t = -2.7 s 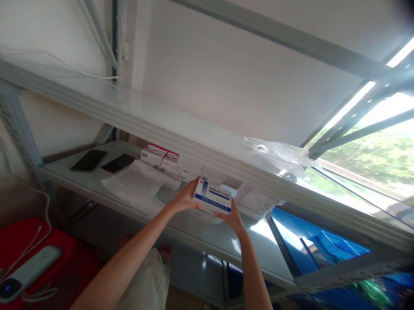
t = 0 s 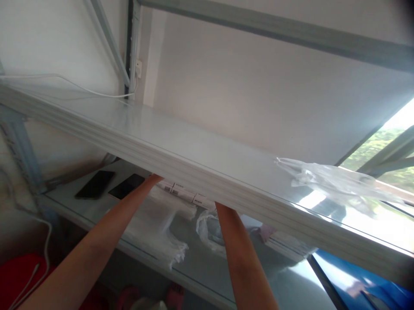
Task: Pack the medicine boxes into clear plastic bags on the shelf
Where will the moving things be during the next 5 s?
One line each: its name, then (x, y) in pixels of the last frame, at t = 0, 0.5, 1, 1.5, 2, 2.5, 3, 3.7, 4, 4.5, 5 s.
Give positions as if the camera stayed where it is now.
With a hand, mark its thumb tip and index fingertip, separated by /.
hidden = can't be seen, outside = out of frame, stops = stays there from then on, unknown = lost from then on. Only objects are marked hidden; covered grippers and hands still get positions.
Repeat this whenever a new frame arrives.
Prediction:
clear plastic bag: (212, 231) (212, 231) (229, 258) (241, 260) (242, 258) (263, 287) outside (263, 309) (251, 281) (264, 282) (255, 279)

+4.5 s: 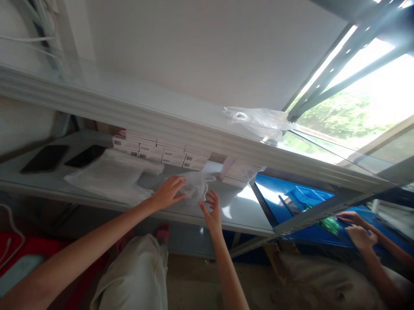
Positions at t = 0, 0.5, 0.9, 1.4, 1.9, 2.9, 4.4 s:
clear plastic bag: (196, 187) (192, 187) (191, 190) (188, 194) (188, 193) (185, 201) (180, 193)
left hand: (185, 193)/(186, 185) (180, 195)/(177, 198) (159, 191)/(161, 194) (163, 202)/(166, 200) (156, 201)/(155, 203) (165, 210)/(158, 221) (157, 206)/(155, 216)
right hand: (201, 201)/(210, 190) (201, 201)/(198, 200) (218, 203)/(217, 203) (215, 206)/(214, 204) (223, 211)/(223, 210) (167, 179)/(168, 175) (211, 215)/(211, 206)

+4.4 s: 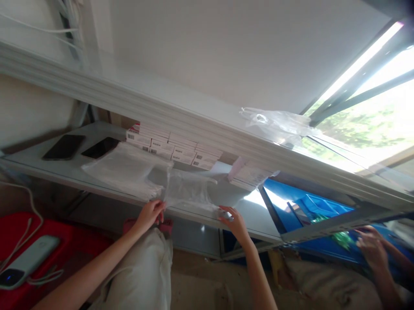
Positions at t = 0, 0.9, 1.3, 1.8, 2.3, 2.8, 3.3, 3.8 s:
clear plastic bag: (190, 192) (199, 196) (195, 193) (198, 194) (197, 196) (198, 194) (192, 192) (188, 196)
left hand: (168, 202)/(164, 212) (179, 200)/(181, 199) (187, 197)/(187, 185) (188, 194)/(188, 181) (183, 181)/(186, 174) (184, 181)/(185, 174) (179, 200)/(179, 205) (168, 208)/(170, 217)
right hand: (219, 216)/(219, 207) (231, 215)/(228, 199) (189, 204)/(192, 193) (214, 211)/(216, 195) (188, 182)/(187, 174) (214, 186)/(219, 181) (202, 175)/(206, 166) (181, 178)/(182, 177)

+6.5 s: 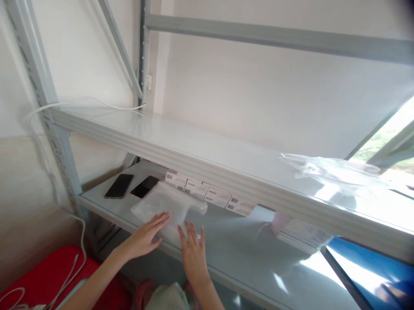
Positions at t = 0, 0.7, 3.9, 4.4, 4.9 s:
left hand: (160, 234)/(172, 216) (168, 211)/(171, 201) unknown

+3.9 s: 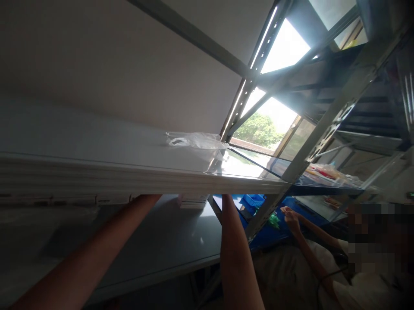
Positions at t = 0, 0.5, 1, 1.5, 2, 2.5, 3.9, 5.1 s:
stack of blue and white medicine boxes: hidden hidden (137, 235) (116, 247) stops
clear plastic bag: hidden hidden (142, 223) (131, 228) (140, 232) (132, 226) (129, 234) (132, 249)

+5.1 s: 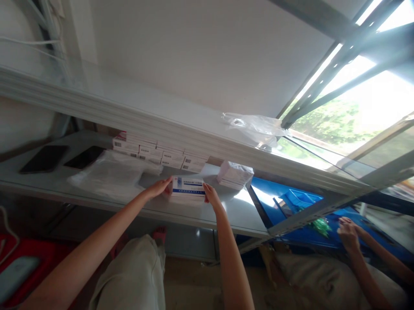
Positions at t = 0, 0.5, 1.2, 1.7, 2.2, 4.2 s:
clear plastic bag: (187, 198) (186, 199) (187, 200) (186, 205) (184, 208) (187, 203)
left hand: (172, 177)/(173, 191) (173, 179)/(172, 187) (169, 186)/(171, 187) (164, 204)/(171, 193) (165, 209)/(168, 198) (178, 195)/(179, 172)

